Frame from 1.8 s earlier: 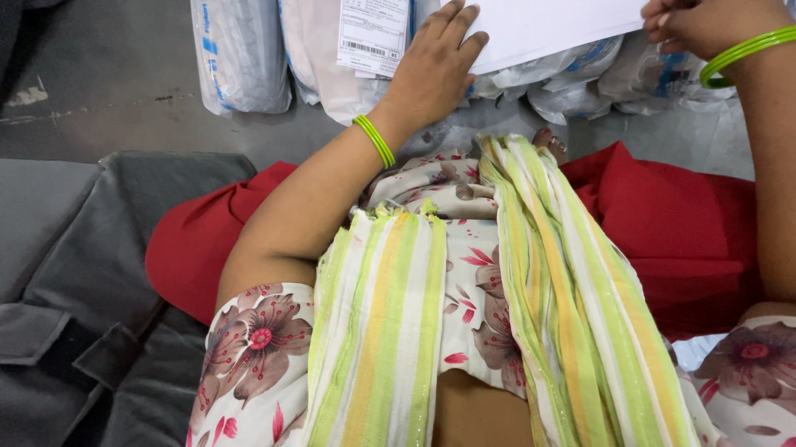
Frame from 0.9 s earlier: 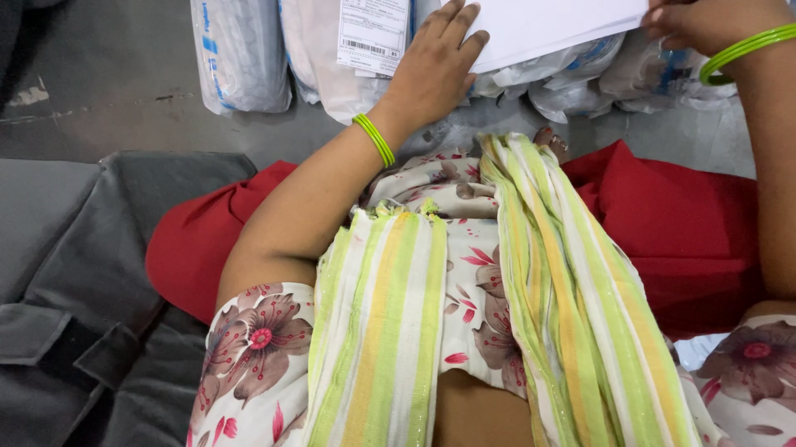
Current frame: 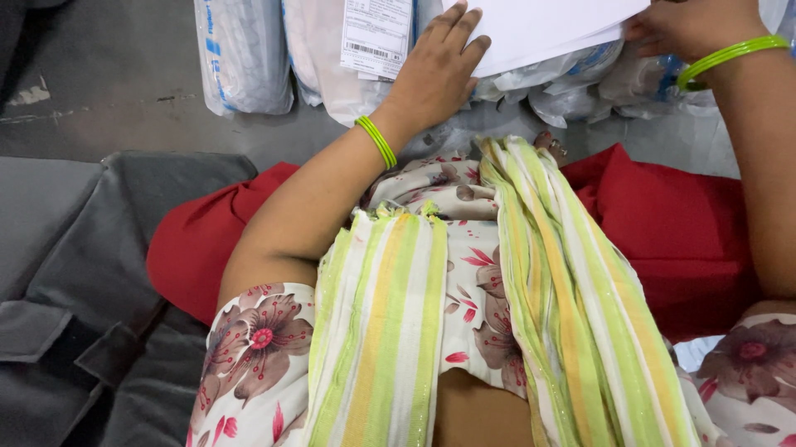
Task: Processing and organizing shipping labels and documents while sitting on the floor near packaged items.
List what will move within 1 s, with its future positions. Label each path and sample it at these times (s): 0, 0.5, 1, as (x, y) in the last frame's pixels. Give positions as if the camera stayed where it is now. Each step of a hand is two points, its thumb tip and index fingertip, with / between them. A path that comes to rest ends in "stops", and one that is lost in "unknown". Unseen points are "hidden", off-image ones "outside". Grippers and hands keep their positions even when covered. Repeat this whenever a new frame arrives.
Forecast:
printed shipping label sheet: (553, 22) (396, 74) (396, 74)
left hand: (472, 81)/(486, 36) (474, 96)/(490, 54) (275, 340)/(277, 323)
right hand: (634, 8)/(632, 9) outside (487, 76)/(468, 43)

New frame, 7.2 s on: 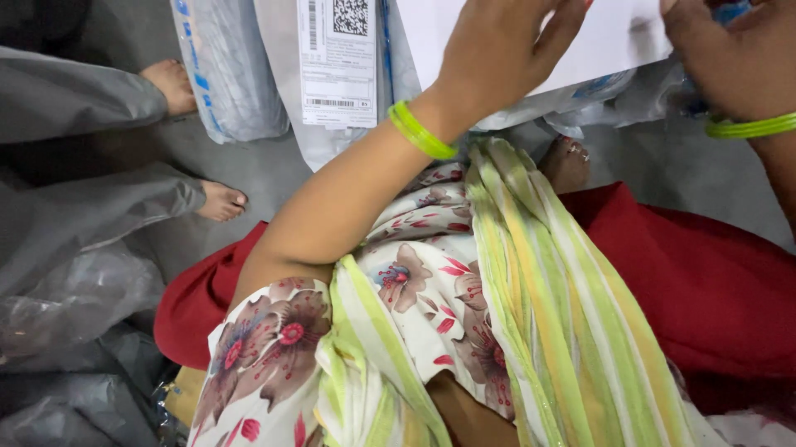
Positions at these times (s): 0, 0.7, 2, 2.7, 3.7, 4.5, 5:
printed shipping label sheet: (597, 31) (544, 43) (513, 168) (512, 172) (522, 173) (528, 143) (524, 148)
left hand: (580, 19)/outside (565, 218)/(576, 203) (488, 154)/(487, 143) (491, 132)/(484, 101) (485, 115)/(492, 51) (485, 89)/(482, 0) (490, 90)/(492, 6)
right hand: (673, 13)/(673, 33) outside (611, 100)/(583, 77) (593, 113)/(577, 96) (621, 104)/(618, 78) (620, 75)/(620, 48) (617, 85)/(613, 58)

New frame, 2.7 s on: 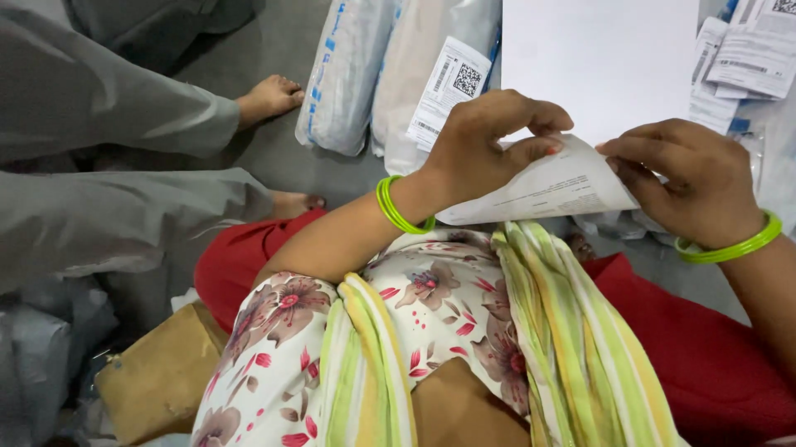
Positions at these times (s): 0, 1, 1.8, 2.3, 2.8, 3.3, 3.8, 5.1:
printed shipping label sheet: (553, 189) (563, 188) (569, 171) (566, 174) (558, 176) (558, 172) (568, 158) (429, 120)
left hand: (556, 146)/(561, 120) (553, 135)/(576, 89) (555, 121)/(578, 59) (558, 123)/(580, 66) (555, 130)/(579, 72) (567, 139)/(578, 120) (561, 106)/(551, 112) (552, 164)/(546, 155)
right hand: (614, 168)/(607, 151) (636, 162)/(637, 144) (636, 146)/(639, 129) (634, 151)/(635, 133) (621, 154)/(630, 128) (584, 151)/(595, 145) (617, 140)/(625, 126) (569, 157)/(601, 79)

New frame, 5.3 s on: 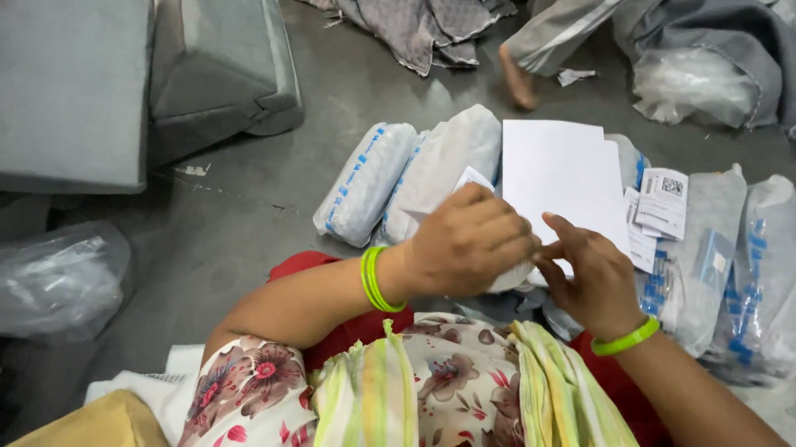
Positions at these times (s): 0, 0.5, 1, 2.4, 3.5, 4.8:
printed shipping label sheet: (507, 271) (538, 234) (553, 205) (522, 240) (542, 278) (544, 237)
left hand: (524, 251)/(524, 243) (539, 216)/(530, 203) (503, 187)/(492, 137) (474, 184)/(491, 198) (521, 251)/(514, 246) (492, 205)/(507, 194)
right hand: (543, 260)/(551, 212) (566, 239)/(570, 218) (611, 206)/(615, 211) (610, 240)/(601, 233) (583, 243)/(601, 221) (599, 243)/(600, 230)

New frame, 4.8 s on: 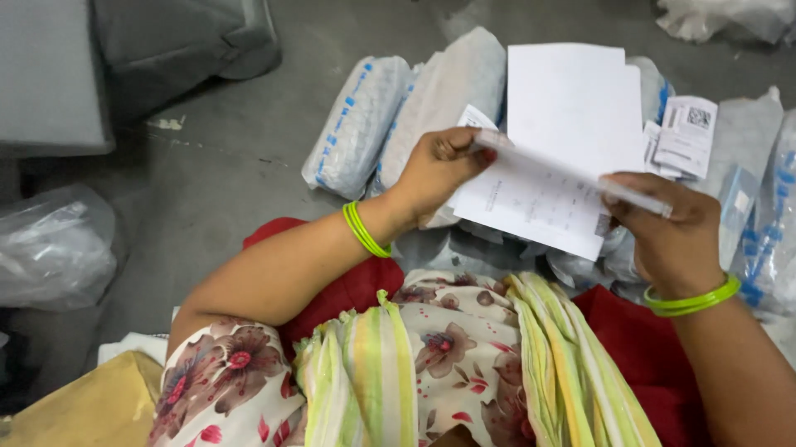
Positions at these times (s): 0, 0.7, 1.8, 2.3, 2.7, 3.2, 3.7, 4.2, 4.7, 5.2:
printed shipping label sheet: (547, 196) (532, 206) (544, 139) (528, 121) (567, 189) (505, 202) (474, 134) (484, 143) stops
white paper sheet: (568, 112) (568, 112) (568, 112) (568, 112) (568, 112) (568, 112) (568, 112) (568, 112) (568, 112) (597, 133)
left hand: (490, 162)/(506, 149) (493, 171)/(500, 134) (477, 109)/(479, 80) (530, 184)/(536, 167) (523, 232)/(520, 223) (484, 240)/(483, 225) (455, 155)/(438, 135) (459, 204)/(474, 165) (463, 203)/(472, 167) (467, 196)/(476, 165)
right hand: (609, 201)/(610, 187) (607, 221)/(584, 216) (585, 194)/(589, 191) (569, 194)/(562, 192) (590, 202)/(589, 210) (675, 164)/(674, 172) (660, 164)/(663, 166) (678, 187)/(692, 176) (636, 217)/(627, 183) (658, 182)/(648, 177)

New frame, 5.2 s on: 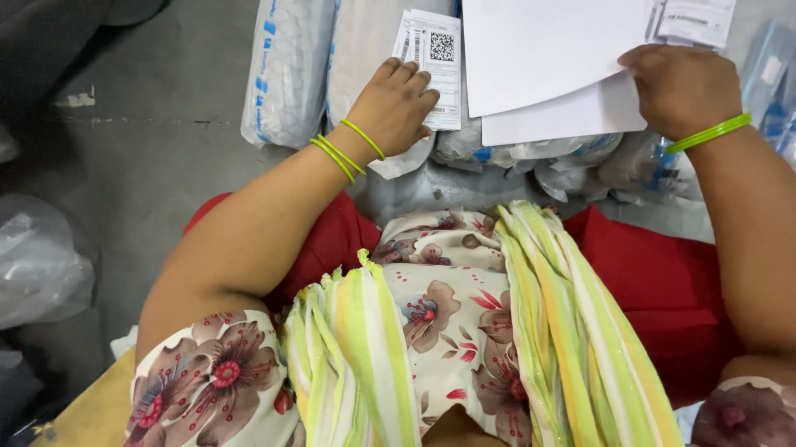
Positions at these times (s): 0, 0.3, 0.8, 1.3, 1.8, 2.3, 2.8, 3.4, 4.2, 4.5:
white paper sheet: (550, 43) (530, 3) (473, 98) (496, 54) (451, 121) (436, 165) (489, 115) (520, 42) (546, 87) (539, 111)
left hand: (429, 133)/(432, 94) (449, 95)/(441, 59) (399, 19)/(408, 30) (434, 23)/(426, 45) (488, 96)/(486, 86) (487, 112)/(487, 93) (440, 54)/(439, 52) outside (446, 31)/(436, 40) (448, 57)/(463, 79)
right hand: (643, 73)/(631, 69) (666, 40)/(658, 40) (632, 86)/(628, 89) (617, 89)/(612, 63) (527, 97)/(553, 52) (521, 97)/(546, 66) (633, 88)/(649, 47) (598, 110)/(610, 113) (660, 81)/(665, 46) (639, 84)/(630, 62)

